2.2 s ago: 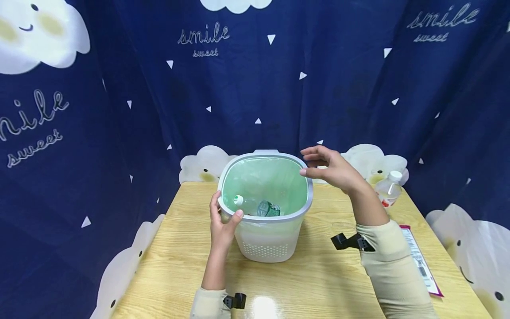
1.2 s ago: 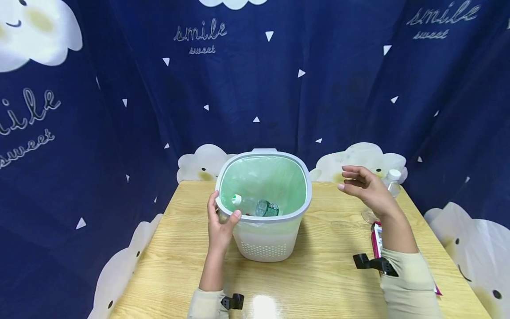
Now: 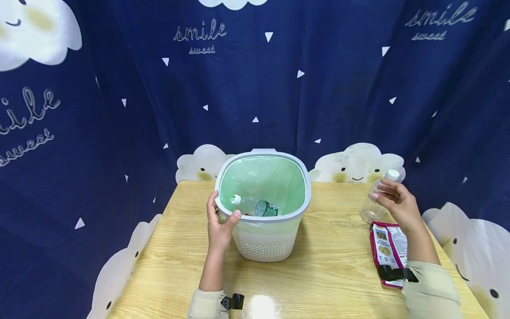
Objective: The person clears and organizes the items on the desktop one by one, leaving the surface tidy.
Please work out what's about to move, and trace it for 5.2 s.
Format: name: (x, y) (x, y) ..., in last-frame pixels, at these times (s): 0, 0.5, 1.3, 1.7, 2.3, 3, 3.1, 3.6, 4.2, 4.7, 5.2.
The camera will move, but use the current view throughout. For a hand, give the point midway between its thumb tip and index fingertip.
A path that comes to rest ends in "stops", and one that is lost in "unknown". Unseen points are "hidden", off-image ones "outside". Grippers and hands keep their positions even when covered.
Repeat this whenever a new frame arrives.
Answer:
clear plastic bottle with white cap and red-white label: (379, 197) (379, 197) (381, 196) (379, 196) (383, 194) (380, 189) (379, 188) (375, 176) (364, 165) (352, 153) (334, 146)
right hand: (378, 188) (388, 188) (394, 184) (389, 185) (394, 185) (392, 181) (392, 179) (390, 167) (376, 152) (365, 137) (342, 129)

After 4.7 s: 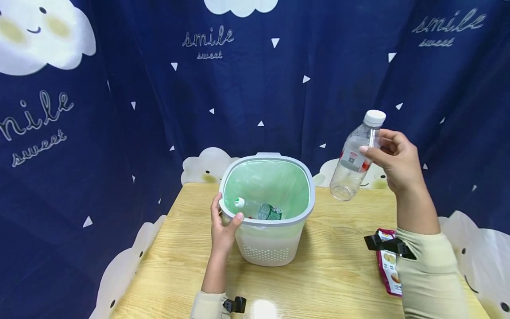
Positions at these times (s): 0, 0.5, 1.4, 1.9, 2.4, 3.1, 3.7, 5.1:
clear plastic bottle with white cap and red-white label: (355, 158) (338, 150) (294, 147) (274, 156) (268, 166) (270, 197) stops
right hand: (370, 142) (347, 134) (301, 128) (277, 139) (271, 152) (281, 156) (300, 162) (338, 193)

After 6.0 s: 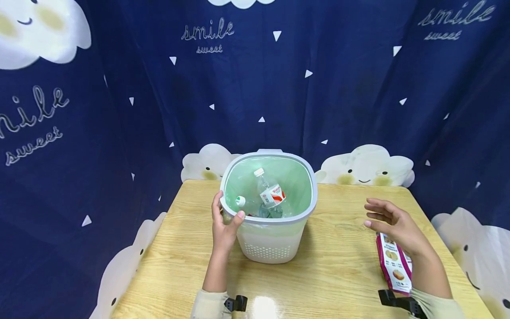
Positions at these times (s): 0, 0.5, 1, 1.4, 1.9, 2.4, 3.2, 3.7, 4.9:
magenta and white snack bag: (401, 262) (401, 262) (401, 262) (401, 262) (401, 262) (401, 262) (410, 260) (410, 265) (412, 248)
right hand: (368, 210) (381, 219) (397, 227) (416, 235) (425, 245) (433, 254) (430, 262) (427, 268) (428, 250)

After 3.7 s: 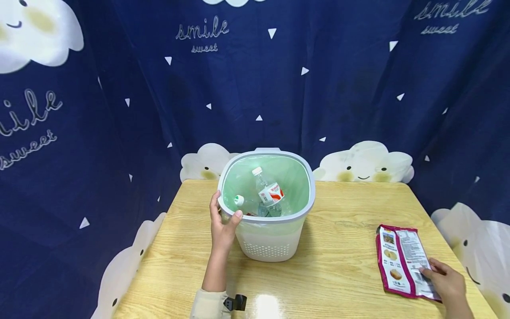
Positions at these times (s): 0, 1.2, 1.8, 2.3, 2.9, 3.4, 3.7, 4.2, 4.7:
magenta and white snack bag: (407, 261) (406, 244) (396, 231) (380, 218) (365, 205) (352, 194) (349, 184) (347, 168) (343, 150)
right hand: (427, 264) (428, 246) (419, 234) (401, 221) (385, 209) (374, 197) (370, 189) (369, 173) (367, 155)

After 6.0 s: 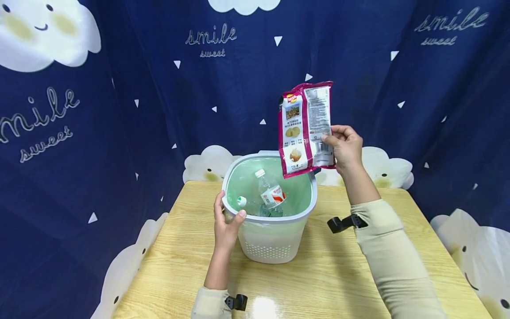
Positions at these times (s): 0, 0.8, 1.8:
magenta and white snack bag: (307, 129) (264, 148) hidden
right hand: (328, 134) (283, 141) unknown

